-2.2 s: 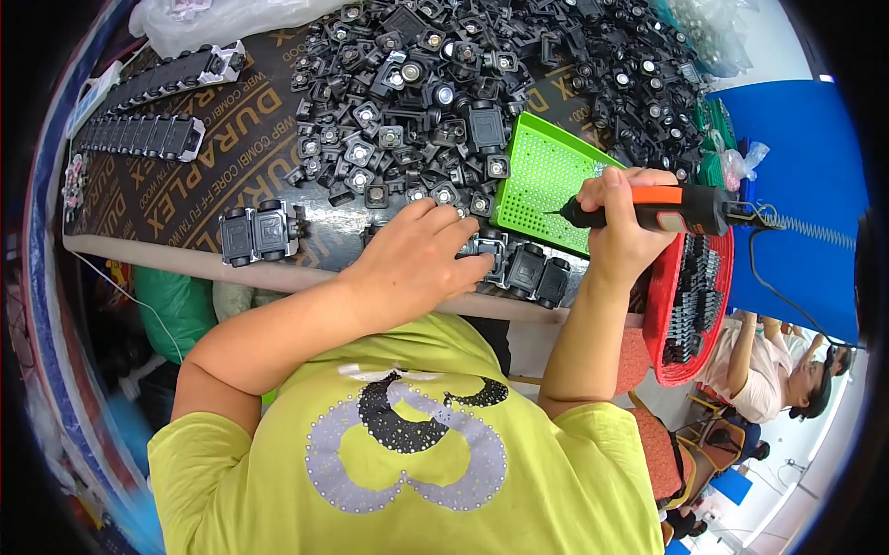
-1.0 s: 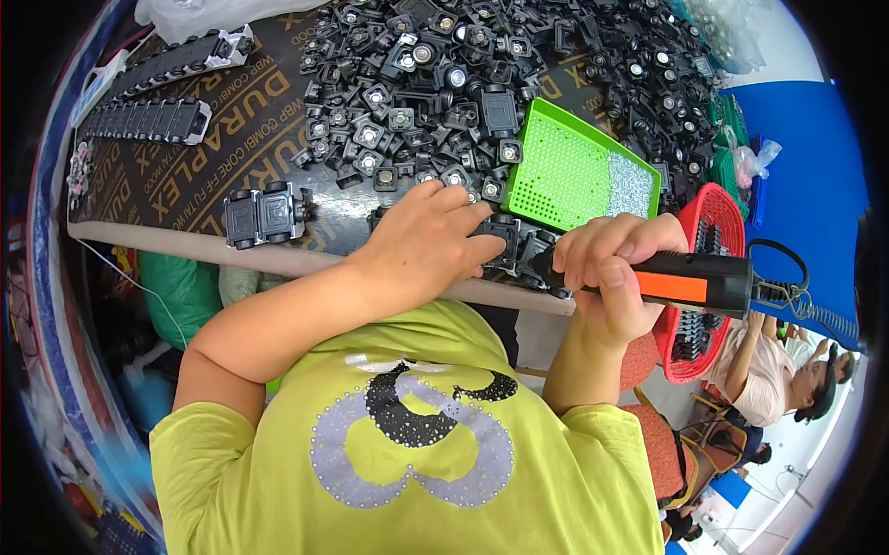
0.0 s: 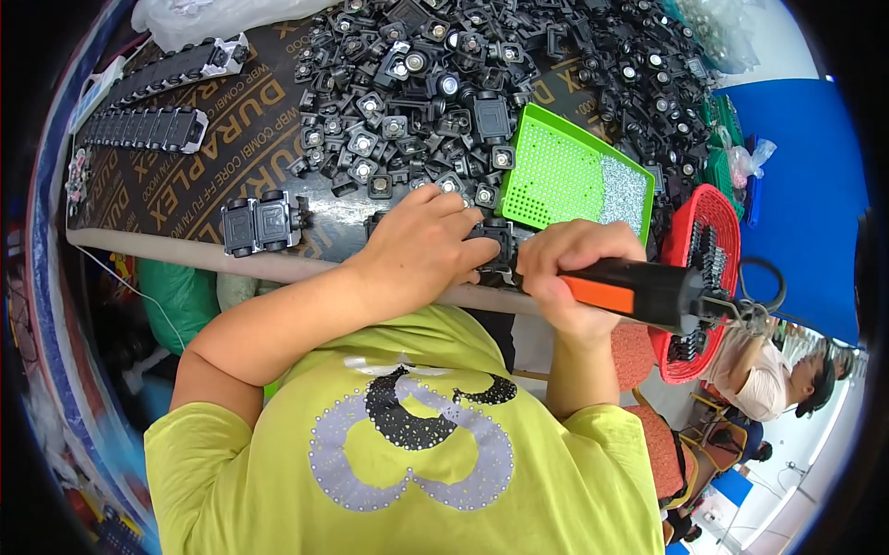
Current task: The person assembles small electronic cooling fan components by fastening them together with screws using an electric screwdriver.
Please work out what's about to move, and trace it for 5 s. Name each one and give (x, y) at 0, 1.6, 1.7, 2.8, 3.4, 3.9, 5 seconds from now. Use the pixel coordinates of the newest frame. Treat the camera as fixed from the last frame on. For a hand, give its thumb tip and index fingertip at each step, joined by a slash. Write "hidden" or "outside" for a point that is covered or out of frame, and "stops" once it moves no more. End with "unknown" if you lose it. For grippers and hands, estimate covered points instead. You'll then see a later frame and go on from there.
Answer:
black and orange electric screwdriver: (617, 287) (647, 288) (644, 288) (598, 312) (656, 202) (649, 199) (652, 258)
black and silver toy car assembly: (392, 232) (392, 232) (392, 232) (392, 232) (392, 232) (414, 239) (434, 251)
left hand: (463, 279)/(488, 251) (467, 281)/(489, 251) (467, 280)/(489, 250) (473, 276)/(480, 255) (488, 266)/(515, 231) (417, 280)/(427, 227) (426, 284)/(438, 250)
right hand: (540, 278)/(587, 265) (612, 274)/(646, 257) (593, 278)/(635, 259) (504, 319)/(555, 281) (609, 158)/(633, 169) (603, 159)/(627, 166) (617, 243)/(648, 222)

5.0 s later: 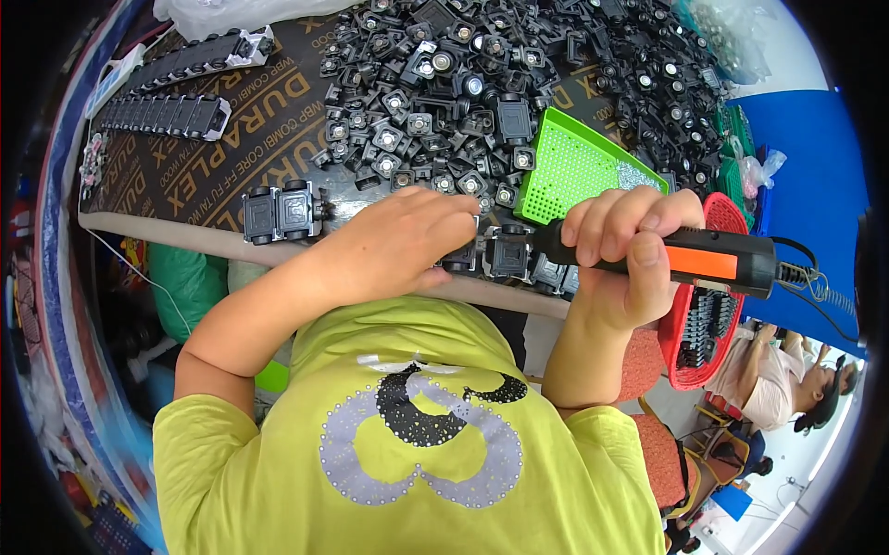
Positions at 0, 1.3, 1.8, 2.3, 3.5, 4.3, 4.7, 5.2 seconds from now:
black and orange electric screwdriver: (667, 254) (624, 241) (599, 242) (574, 245) (673, 213) (615, 227) (567, 249) (684, 220)
black and silver toy car assembly: (453, 247) (462, 241) (464, 243) (463, 244) (481, 250) (480, 248) (471, 244) (486, 248)
left hand: (444, 279)/(458, 245) (448, 279)/(462, 249) (447, 274)/(459, 249) (445, 275)/(456, 249) (460, 285)/(487, 251) (464, 272)/(489, 250) (464, 270)/(482, 253) (465, 275)/(490, 246)
right hand: (634, 238)/(663, 220) (524, 231)/(593, 208) (488, 239)/(540, 214) (473, 232)/(519, 214) (631, 173)/(660, 184) (532, 214)/(584, 199) (474, 225)/(513, 215) (650, 176)/(670, 185)

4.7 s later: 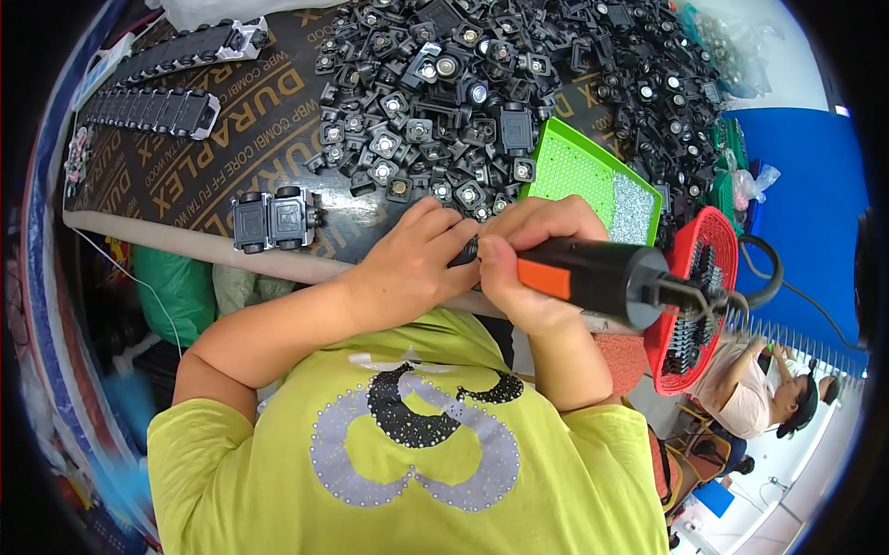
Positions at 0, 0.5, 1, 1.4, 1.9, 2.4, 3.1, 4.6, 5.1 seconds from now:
black and orange electric screwdriver: (569, 273) (682, 244) (666, 224) (674, 234) (640, 303) (636, 305) (609, 325) (658, 211) (646, 284)
black and silver toy car assembly: (467, 254) (481, 258) (481, 258) (482, 257) (481, 257) (481, 256) (482, 260) stops
right hand: (477, 244)/(518, 238) (652, 199)/(671, 209) (631, 183)/(650, 196) (654, 193)/(675, 204) (568, 290)/(618, 276) (557, 295)/(613, 276) (532, 289)/(574, 288) (613, 170)/(639, 181) (614, 275)/(640, 256)

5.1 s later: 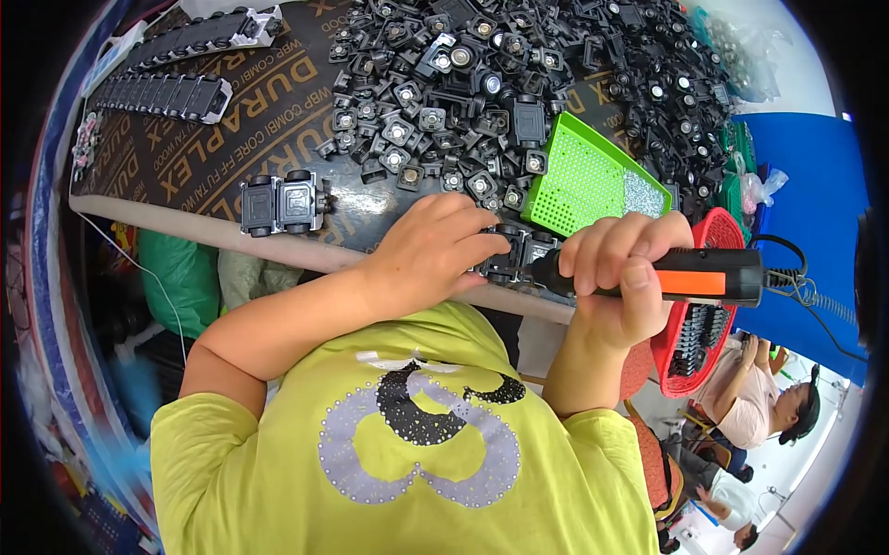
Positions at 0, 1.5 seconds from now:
black and orange electric screwdriver: (658, 275) (685, 227)
left hand: (474, 279)/(502, 247) (469, 283)/(512, 230)
right hand: (626, 265)/(653, 248) (653, 180)/(676, 196)

